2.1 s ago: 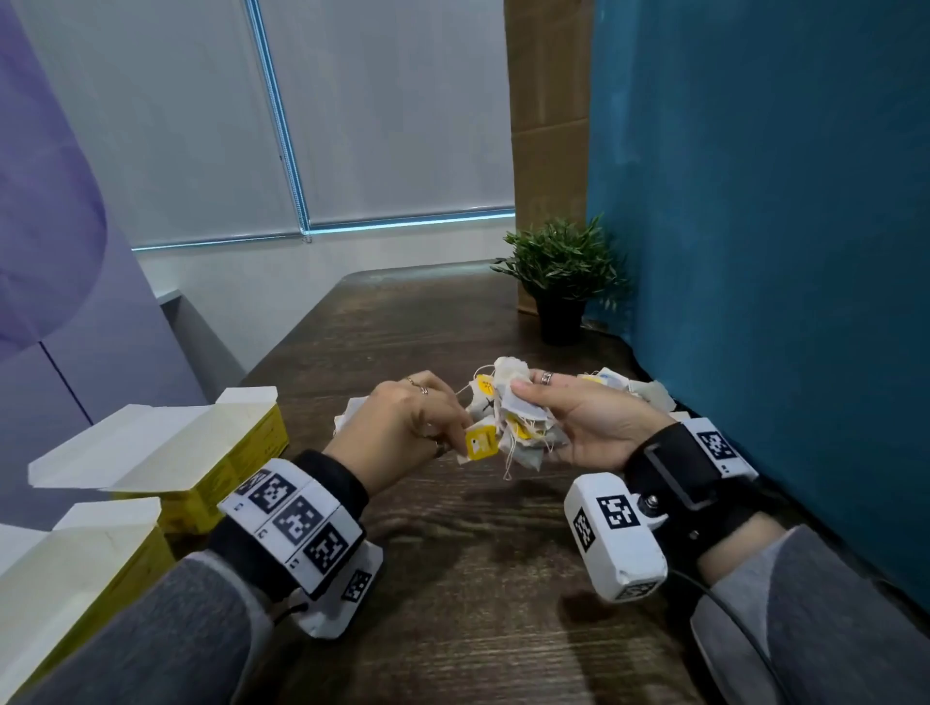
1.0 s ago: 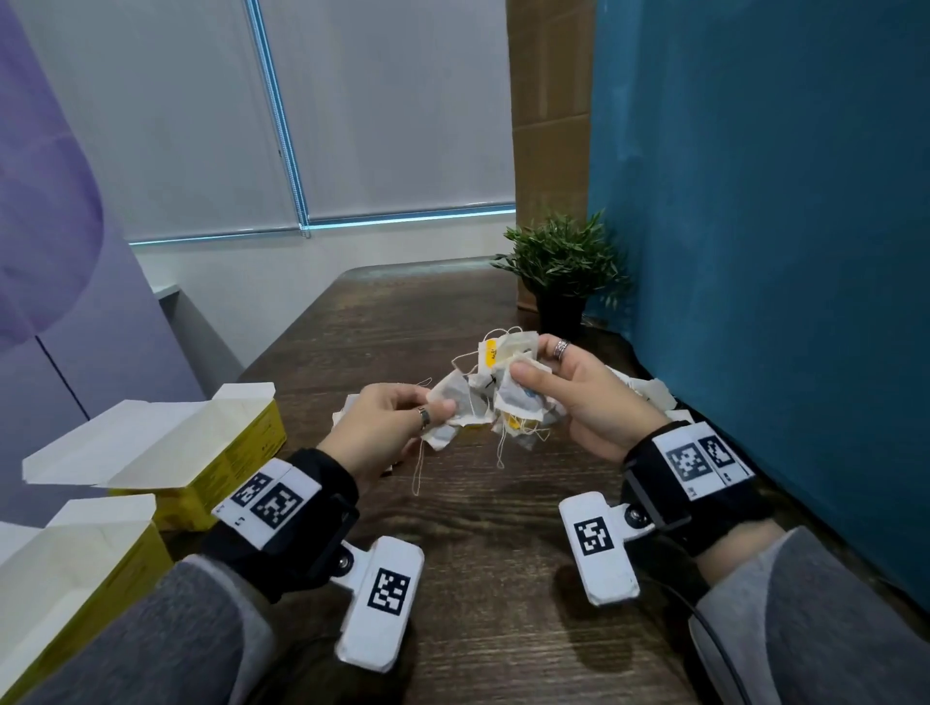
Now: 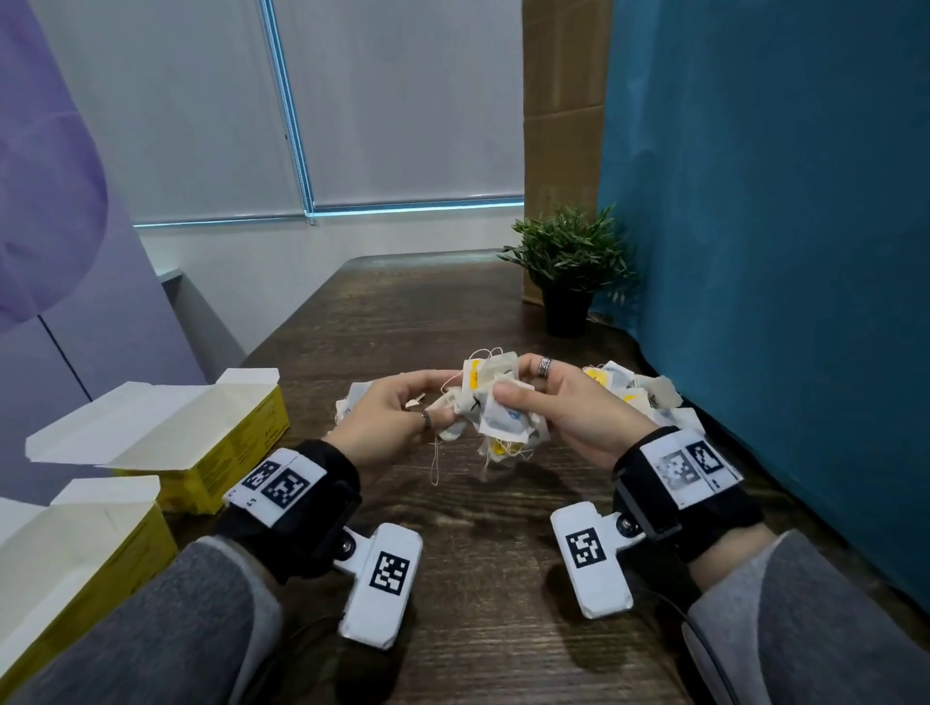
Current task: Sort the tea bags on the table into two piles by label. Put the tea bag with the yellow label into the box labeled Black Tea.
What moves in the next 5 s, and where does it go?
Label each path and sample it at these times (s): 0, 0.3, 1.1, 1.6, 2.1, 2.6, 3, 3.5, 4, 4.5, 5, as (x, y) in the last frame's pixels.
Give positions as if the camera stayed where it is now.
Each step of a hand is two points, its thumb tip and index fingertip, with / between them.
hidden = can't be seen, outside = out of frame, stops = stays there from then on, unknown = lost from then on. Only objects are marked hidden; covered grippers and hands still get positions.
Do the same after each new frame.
yellow Lipton box labeled Black Tea: (70, 567) (70, 567) (70, 567) (70, 567) (36, 612) (150, 496) (510, 506) (516, 450) (520, 497) (534, 529) (517, 513)
tangled bunch of yellow-label tea bags: (500, 404) (503, 412) (652, 438) (658, 440) stops
white-label tea bag: (446, 416) (444, 418) (369, 458) (325, 486) hidden hidden hidden hidden hidden hidden hidden
left hand: (457, 414)/(472, 377) (445, 427)/(463, 387) (363, 452)/(370, 432) (244, 344)/(258, 308) outside outside (416, 381)/(441, 333) (435, 442)/(448, 349) (437, 474)/(472, 413) (436, 461)/(445, 435) (417, 468)/(450, 448)
right hand: (495, 389)/(494, 380) (495, 395)/(493, 386) (637, 436)/(638, 403) (310, 421)/(311, 398) (43, 667)/(52, 635) (77, 618)/(129, 535) (519, 436)/(515, 366) (581, 392)/(586, 382) (567, 457)/(567, 464) (569, 460)/(561, 453) (579, 341)/(576, 360)

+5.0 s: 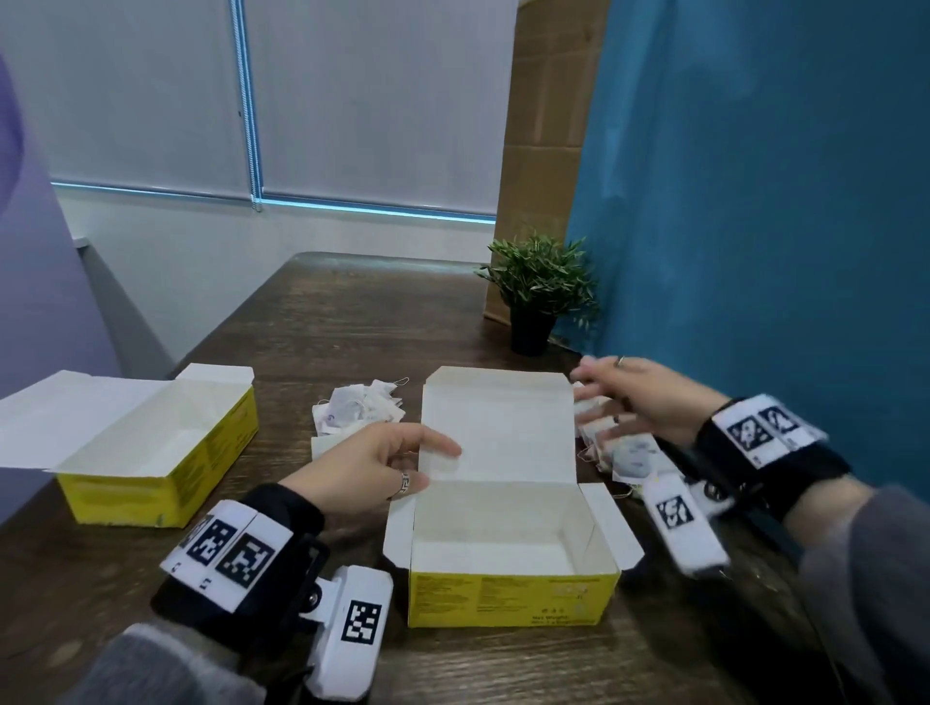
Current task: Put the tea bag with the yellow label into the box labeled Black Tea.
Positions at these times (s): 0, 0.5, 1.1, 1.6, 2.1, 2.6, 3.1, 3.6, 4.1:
yellow Lipton box labeled Black Tea: (509, 523) (484, 494) (488, 496) (487, 516) (489, 511) stops
tangled bunch of yellow-label tea bags: (635, 458) (635, 458) (641, 416) (469, 495) (483, 512) (506, 505) (487, 466) (490, 517) (491, 515)
left hand: (424, 479)/(463, 460) (414, 460)/(444, 427) (414, 466)/(442, 433) (428, 486)/(450, 435) stops
right hand: (576, 364)/(569, 381) (588, 444)/(589, 408) (628, 430)/(621, 396) (470, 476)/(468, 465) (476, 501)/(478, 472) (536, 461)/(514, 461) (496, 460)/(483, 436) (511, 493)/(511, 487) (538, 517)/(526, 495)

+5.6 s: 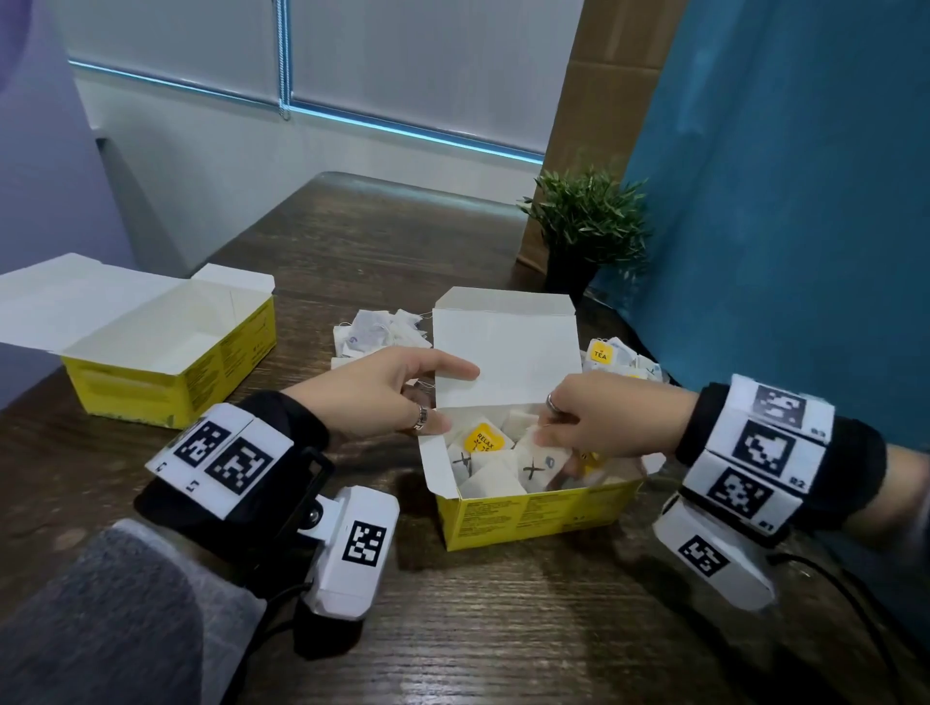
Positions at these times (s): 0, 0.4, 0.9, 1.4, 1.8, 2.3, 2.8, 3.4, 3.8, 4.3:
small stack of yellow-label tea bags: hidden hidden hidden hidden hidden hidden (632, 389) (627, 386) (547, 347) (493, 450)
right hand: (528, 427)/(567, 445) (529, 403)/(547, 395) (525, 389)/(526, 389) (504, 425)/(512, 441) (493, 399)/(507, 420) (569, 432)/(572, 432) (630, 294)/(627, 304) (627, 397)/(631, 375) (555, 352)/(548, 319) (511, 457)/(480, 428)

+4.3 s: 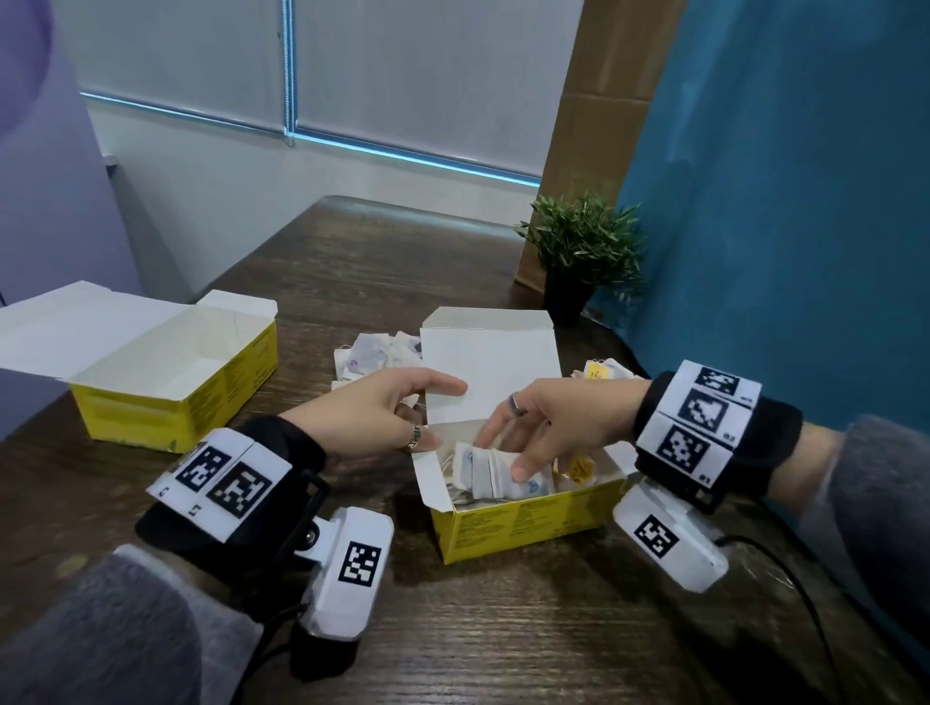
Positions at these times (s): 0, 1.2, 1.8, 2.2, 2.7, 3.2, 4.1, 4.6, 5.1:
few tea bags with yellow Lipton tag: (671, 431) (671, 431) (671, 431) (668, 435) (526, 441) (492, 483) (502, 475) stops
right hand: (509, 479)/(478, 451) (561, 452)/(552, 452) (658, 361)/(650, 360) (651, 446)/(663, 432) (507, 426)/(503, 408) (508, 464)/(476, 458) (562, 427)/(533, 430) (560, 451)/(560, 449) (624, 309)/(615, 312)

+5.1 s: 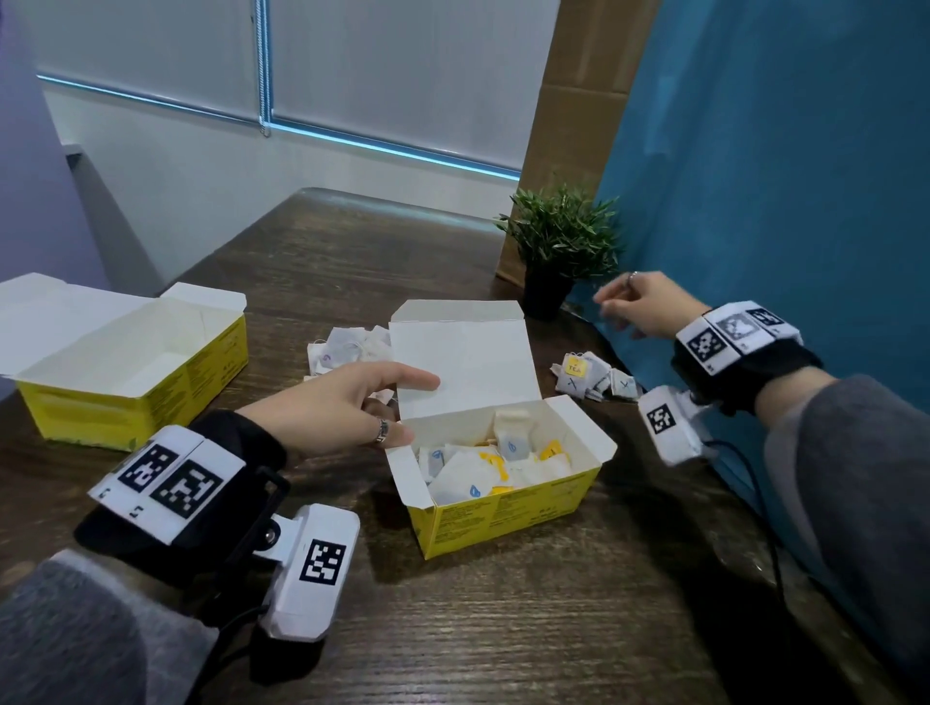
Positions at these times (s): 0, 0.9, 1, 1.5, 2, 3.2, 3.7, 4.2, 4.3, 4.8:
yellow Lipton box labeled Black Tea: (487, 452) (472, 441) (470, 441) (468, 441) (467, 440) (478, 441) (466, 442) stops
tea bags with yellow TEA tag and X mark: (575, 374) (600, 464) (605, 476) (614, 359) (441, 451) (449, 462) stops
clump of X-marked tea bags: (618, 384) (618, 384) (618, 384) (618, 384) hidden (628, 467) (623, 462) (611, 357) (573, 385) (560, 373)
left hand: (415, 433)/(448, 382) (400, 418)/(435, 369) (399, 420)/(434, 370) (394, 423)/(425, 372) (395, 422)/(425, 370) (404, 422)/(443, 370) (395, 423)/(430, 370) stops
right hand: (600, 302)/(592, 305) (589, 464)/(581, 440) (605, 483)/(593, 447) (612, 364)/(621, 341) (461, 434)/(448, 418) (612, 447)/(604, 417) (621, 484)/(627, 457) (618, 376)/(621, 350) (576, 397)/(571, 375) (544, 372)/(516, 345)

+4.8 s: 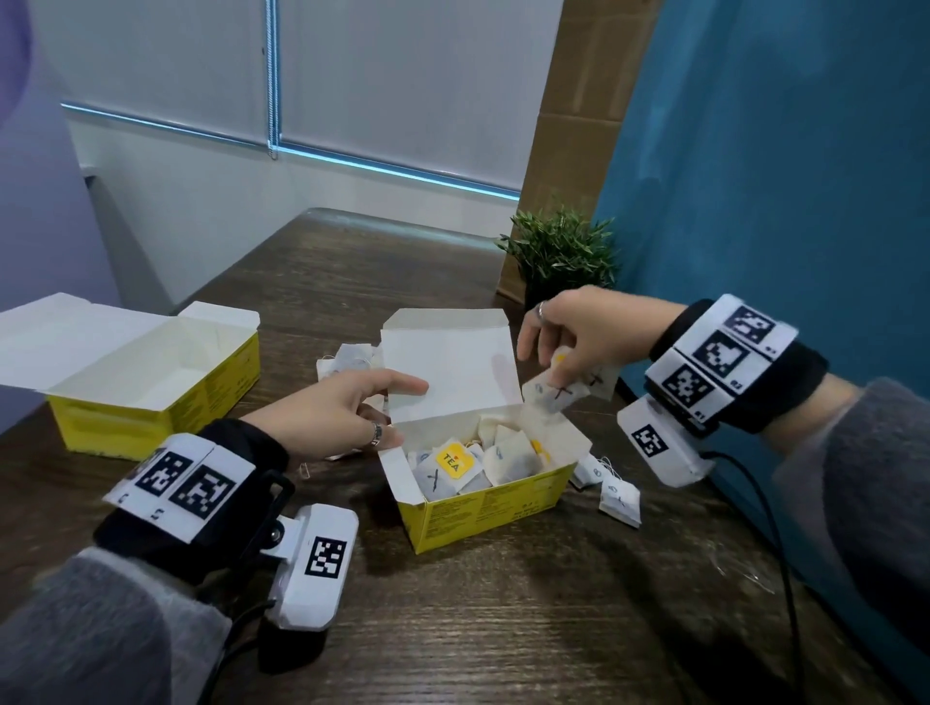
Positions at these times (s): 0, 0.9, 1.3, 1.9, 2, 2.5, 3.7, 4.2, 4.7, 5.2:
yellow Lipton box labeled Black Tea: (474, 454) (475, 452) (470, 458) (470, 450) (466, 445) (454, 430) (479, 454) stops
clump of X-marked tea bags: (559, 387) (514, 372) (422, 438) hidden hidden hidden hidden hidden hidden hidden
pair of white tea bags: (609, 490) (609, 490) (609, 492) (610, 495) (606, 494) (607, 518) (511, 445) (499, 470) stops
left hand: (405, 433)/(437, 383) (405, 434)/(437, 385) (405, 436)/(437, 396) (412, 434)/(436, 384) (404, 435)/(431, 384) (378, 425)/(413, 374) (407, 439)/(444, 389) stops
right hand: (545, 386)/(518, 360) (512, 366)/(490, 345) (439, 436)/(428, 429) (602, 492)/(589, 452) (620, 518)/(591, 465) (611, 538)/(568, 475) (495, 468)/(475, 428) (442, 449)/(446, 435) (472, 411)/(480, 416) (476, 425)/(480, 426)

